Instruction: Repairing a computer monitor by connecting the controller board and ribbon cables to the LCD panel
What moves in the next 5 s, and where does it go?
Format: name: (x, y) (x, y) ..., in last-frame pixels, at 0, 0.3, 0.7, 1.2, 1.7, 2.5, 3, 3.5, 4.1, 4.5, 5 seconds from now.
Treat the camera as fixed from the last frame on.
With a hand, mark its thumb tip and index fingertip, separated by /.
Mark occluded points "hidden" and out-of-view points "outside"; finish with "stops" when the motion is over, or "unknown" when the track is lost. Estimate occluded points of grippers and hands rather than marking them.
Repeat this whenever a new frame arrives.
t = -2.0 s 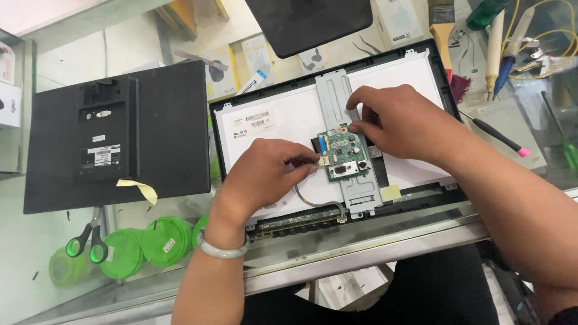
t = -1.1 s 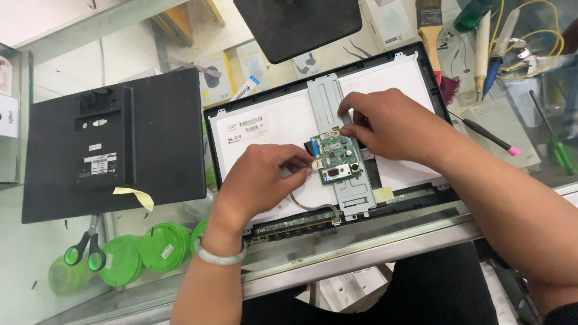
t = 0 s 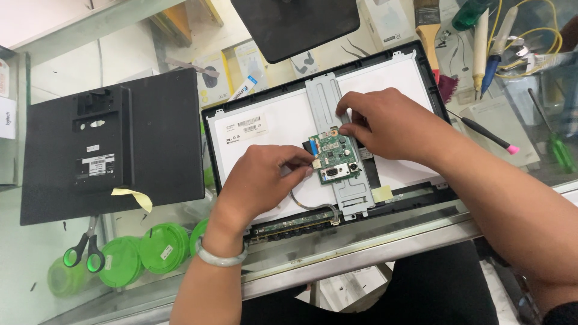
left hand: (305, 171)/(313, 160) (307, 171)/(312, 162) (310, 168)/(313, 162) (313, 163)/(315, 156) (301, 177)/(292, 162) (322, 161)/(321, 138) (322, 154)/(319, 138) (332, 170)/(329, 137) (325, 168)/(329, 135) (320, 165)/(325, 133) (319, 163)/(322, 135)
right hand: (347, 128)/(342, 113) (346, 128)/(337, 119) (345, 128)/(340, 127) (343, 128)/(339, 129) (370, 82)/(365, 76) (352, 130)/(346, 127) (351, 130)/(341, 129) (351, 130)/(340, 131) (461, 25)/(458, 26) (450, 37)/(442, 32) outside

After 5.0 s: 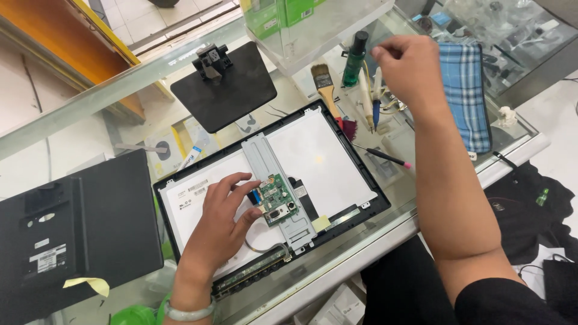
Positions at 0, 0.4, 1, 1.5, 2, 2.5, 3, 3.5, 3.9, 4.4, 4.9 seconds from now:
green spray bottle with black cap: (355, 60) (355, 60) (372, 36) (385, 43) (384, 46) (340, 78) (393, 44) (380, 53) stops
cream-handled pointed tool: (365, 92) (365, 92) (365, 92) (371, 100) (371, 99) (369, 95) (367, 92) (388, 76) stops
right hand: (375, 51)/(371, 54) (392, 67)/(391, 68) (362, 47)/(369, 46) (377, 52)/(392, 59) (380, 50)/(399, 34) (365, 80)/(346, 53) (377, 61)/(410, 31) (345, 61)/(342, 58) (355, 75)/(358, 78) (364, 74)/(348, 63) (365, 73)/(356, 69)

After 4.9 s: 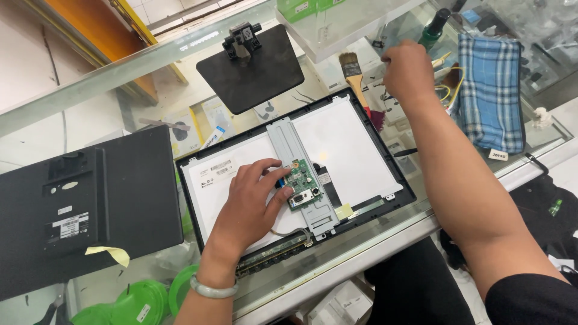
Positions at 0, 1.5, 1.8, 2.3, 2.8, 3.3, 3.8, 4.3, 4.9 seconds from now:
left hand: (290, 190)/(289, 171) (276, 178)/(281, 170) (275, 180)/(281, 166) (271, 180)/(271, 169) (276, 181)/(278, 170) (276, 176)/(283, 166) (280, 180)/(286, 168) stops
right hand: (395, 64)/(386, 59) (299, 159)/(294, 165) (298, 157)/(296, 163) (306, 154)/(302, 157) (303, 154)/(296, 156) (303, 151)/(300, 156) (297, 162)/(295, 165) stops

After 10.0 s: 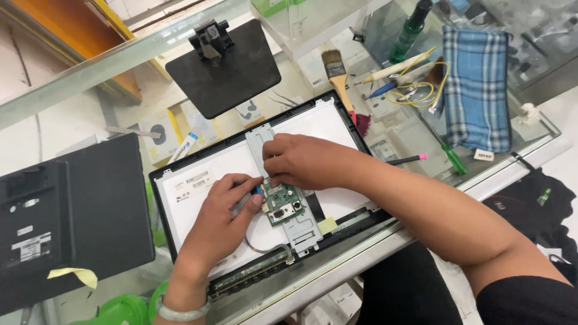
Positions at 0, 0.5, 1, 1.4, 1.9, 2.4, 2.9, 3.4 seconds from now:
right hand: (271, 183)/(274, 175) (269, 185)/(276, 178) (275, 176)/(273, 176) (276, 173)/(273, 176) (271, 174)/(269, 175) (277, 174)/(272, 179) (274, 178)/(276, 176) (278, 173)/(272, 178)

